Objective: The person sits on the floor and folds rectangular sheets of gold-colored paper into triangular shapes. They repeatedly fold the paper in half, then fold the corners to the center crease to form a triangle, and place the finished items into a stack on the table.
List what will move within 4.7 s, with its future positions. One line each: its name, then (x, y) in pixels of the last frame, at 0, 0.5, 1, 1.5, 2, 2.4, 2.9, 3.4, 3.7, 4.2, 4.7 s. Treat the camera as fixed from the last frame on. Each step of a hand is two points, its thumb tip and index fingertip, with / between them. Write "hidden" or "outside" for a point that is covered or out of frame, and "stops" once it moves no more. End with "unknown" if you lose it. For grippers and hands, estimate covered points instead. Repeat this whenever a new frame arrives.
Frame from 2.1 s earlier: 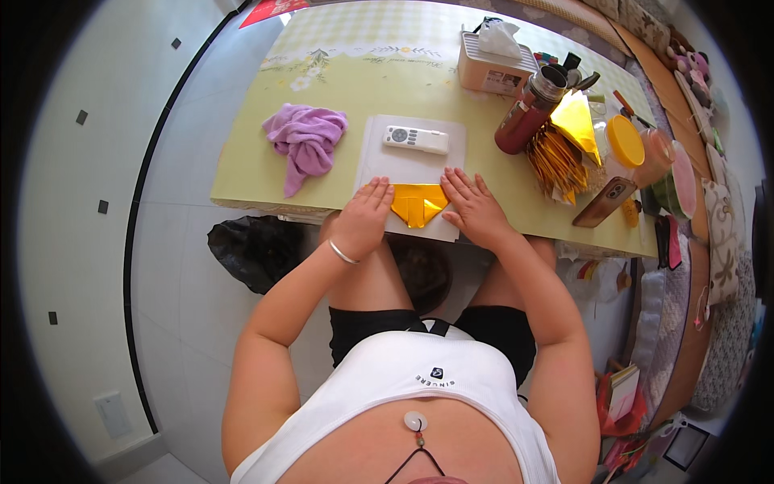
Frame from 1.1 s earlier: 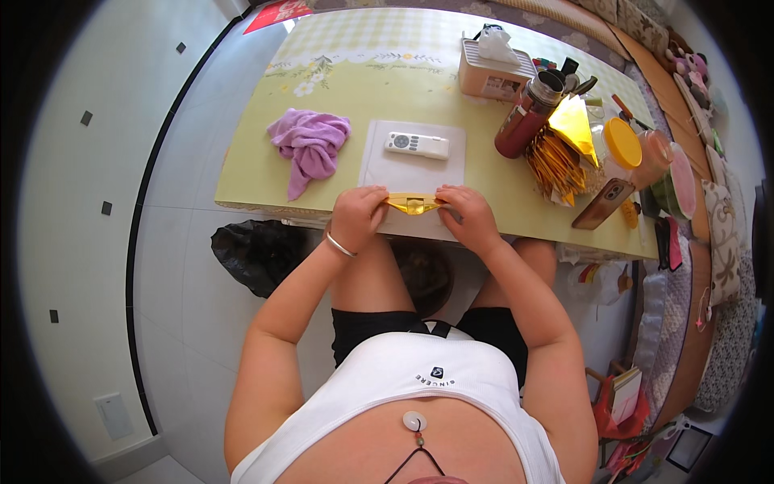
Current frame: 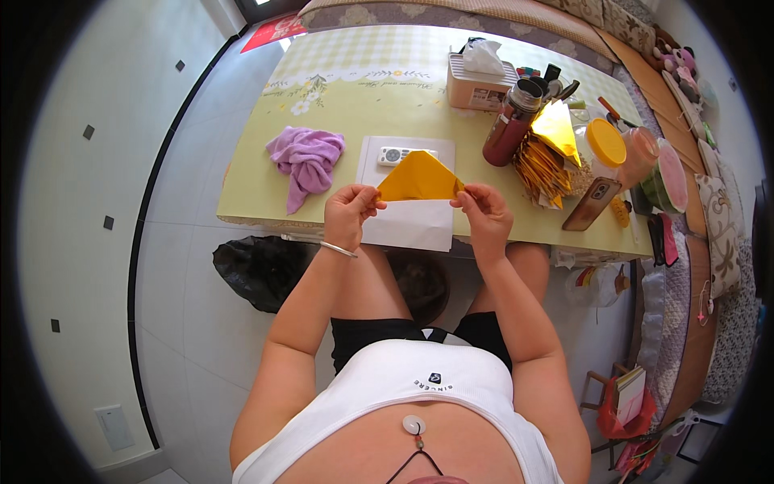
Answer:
gold foil paper sheet: (418, 179) (422, 182) (458, 201) (549, 126) (554, 129) stops
gold foil paper sheet with white back: (408, 223) (408, 223) (408, 223) (408, 223) (408, 223) (408, 223) (408, 223) (406, 189) (409, 200) (410, 192) (409, 193)
white remote control: (398, 156) (398, 156) (398, 156) (398, 156) (398, 156) (398, 156) (417, 143) (406, 152) stops
left hand: (373, 192)/(371, 189) (379, 199)/(378, 188) (415, 217)/(410, 216) (542, 162)/(538, 163) (557, 150)/(555, 158) (461, 176)/(455, 165) (401, 150)/(401, 129) (370, 224)/(376, 205) (366, 208)/(366, 207) (370, 190)/(364, 180) (370, 191)/(362, 178)
right hand: (463, 194)/(465, 189) (464, 200)/(460, 196) (496, 208)/(494, 204) (503, 235)/(498, 233) (495, 232)/(495, 229) (457, 247)/(442, 228) (438, 240)/(435, 231) (450, 215)/(446, 214) (451, 213)/(453, 212) (454, 199)/(462, 207) (453, 197)/(460, 206)

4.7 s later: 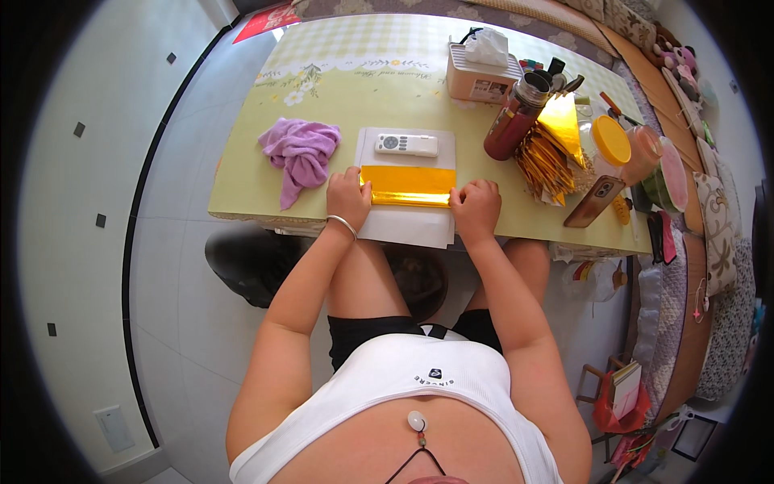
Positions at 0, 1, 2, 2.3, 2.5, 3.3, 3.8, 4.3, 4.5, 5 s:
gold foil paper sheet with white back: (408, 186) (410, 187) (408, 189) (407, 189) (406, 187) (405, 200) (408, 202) (402, 201) (399, 200) (408, 202)
left hand: (367, 184)/(359, 171) (367, 185)/(360, 168) (365, 182)/(365, 168) (364, 181)/(365, 172) (365, 173)/(365, 167) (367, 198)/(360, 200) (371, 203)/(361, 204) (371, 203)/(361, 203) (379, 203)/(370, 181) (387, 232)/(369, 196)
right hand: (453, 191)/(460, 200) (430, 238)/(439, 201) (449, 191)/(460, 170) (448, 191)/(462, 170) (449, 189)/(458, 171) (449, 198)/(455, 207) (448, 198)/(458, 203) (413, 230)/(414, 199) (413, 234)/(415, 200) (448, 214)/(446, 202)

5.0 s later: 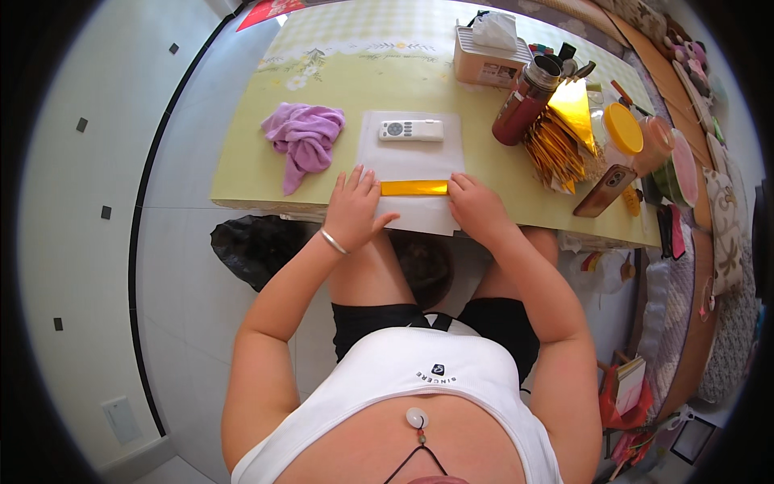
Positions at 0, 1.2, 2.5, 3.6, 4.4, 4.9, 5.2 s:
gold foil paper sheet with white back: (414, 186) (413, 169) (418, 190) (414, 185) (394, 177) (387, 169) (388, 170)
left hand: (393, 217)/(374, 181) (361, 180)/(367, 175) (384, 194)/(374, 191) (427, 246)/(421, 191) (418, 214)/(414, 206) (408, 194)/(402, 197) (409, 192)/(402, 197)
right hand: (455, 199)/(453, 187) (457, 190)/(446, 151) (450, 194)/(455, 192) (427, 193)/(431, 164) (432, 207)/(434, 201) (426, 201)/(420, 178) (408, 229)/(414, 182)

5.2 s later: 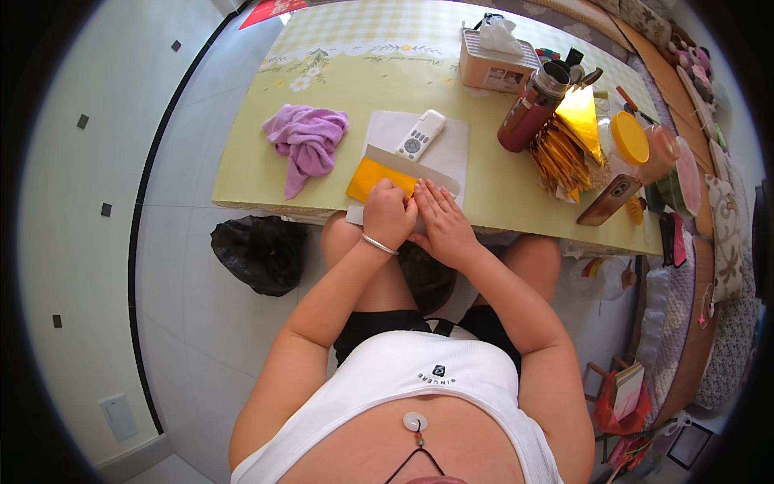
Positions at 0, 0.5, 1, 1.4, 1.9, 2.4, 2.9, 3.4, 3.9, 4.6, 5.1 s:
gold foil paper sheet with white back: (391, 175) (399, 191) (411, 189) (411, 185) (410, 183) (411, 185) (419, 195) (417, 193) (418, 191) (420, 158) (423, 153)
left hand: (411, 198)/(404, 203) (370, 212)/(379, 195) (387, 217)/(392, 206) (383, 187)/(374, 185) (382, 189)/(373, 184) (399, 212)/(397, 199) (403, 188)/(407, 178) (383, 208)/(385, 187) (386, 200)/(386, 185) (377, 174)/(374, 168) (376, 169)/(376, 161)
right hand: (410, 235)/(416, 188) (420, 251)/(398, 221) (417, 224)/(421, 209) (413, 207)/(422, 207) (415, 210)/(408, 183) (419, 208)/(411, 185) (435, 185)/(420, 161) (447, 204)/(444, 172) (446, 205)/(444, 173) (455, 163)/(465, 160) (471, 165)/(473, 160)

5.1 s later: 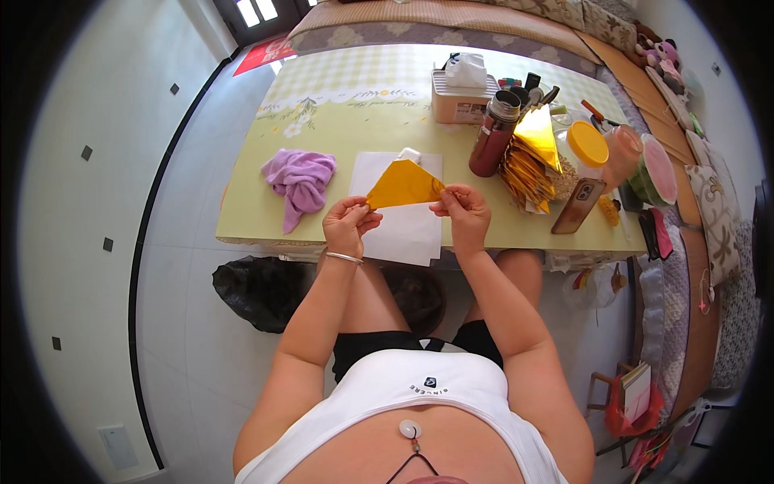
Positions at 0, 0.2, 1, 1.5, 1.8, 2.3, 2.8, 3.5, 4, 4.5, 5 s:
gold foil paper sheet with white back: (403, 186) (406, 192) (459, 194) (536, 134) stops
gold foil paper sheet with white back: (402, 227) (402, 227) (402, 227) (402, 227) (402, 227) (402, 227) (402, 227) (405, 201) (402, 203) (402, 193) (398, 199)
white remote control: (408, 156) (408, 156) (408, 156) (408, 156) (408, 156) (408, 156) (404, 163) (390, 158) stops
left hand: (363, 204)/(363, 197) (359, 201)/(362, 198) (417, 219)/(414, 215) (532, 156)/(531, 158) (541, 159)/(540, 166) (399, 207)/(394, 206) (401, 182)/(391, 160) (381, 254)/(386, 205) (375, 251)/(377, 222) (366, 200)/(359, 205) (366, 205)/(357, 199)
right hand: (445, 192)/(446, 188) (449, 195)/(446, 191) (516, 207)/(510, 198) (499, 233)/(491, 232) (497, 233)/(491, 233) (436, 263)/(425, 245) (405, 259)/(395, 236) (444, 237)/(442, 232) (446, 235)/(444, 226) (440, 177)/(443, 180) (438, 183)/(444, 185)

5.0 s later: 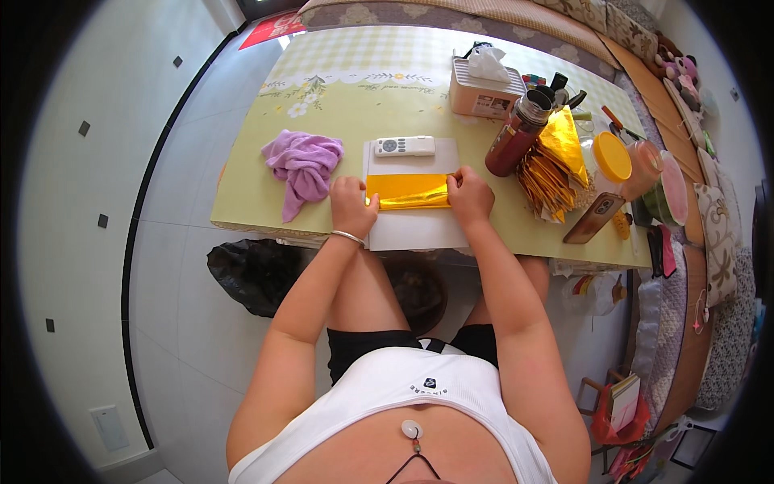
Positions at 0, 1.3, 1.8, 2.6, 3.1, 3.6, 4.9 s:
gold foil paper sheet with white back: (408, 191) (415, 193) (413, 193) (410, 195) (412, 203) (417, 210) (430, 206)
left hand: (372, 195)/(363, 188) (374, 197)/(368, 179) (363, 179)/(362, 175) (367, 183)/(368, 180) (370, 196)/(368, 201) (375, 210)/(367, 211) (422, 218)/(416, 211)
right hand: (451, 177)/(456, 180) (451, 186)/(461, 170) (451, 186)/(459, 170) (450, 179)/(451, 183) (452, 192)/(455, 198) (456, 203)/(461, 205) (450, 209)/(449, 205)

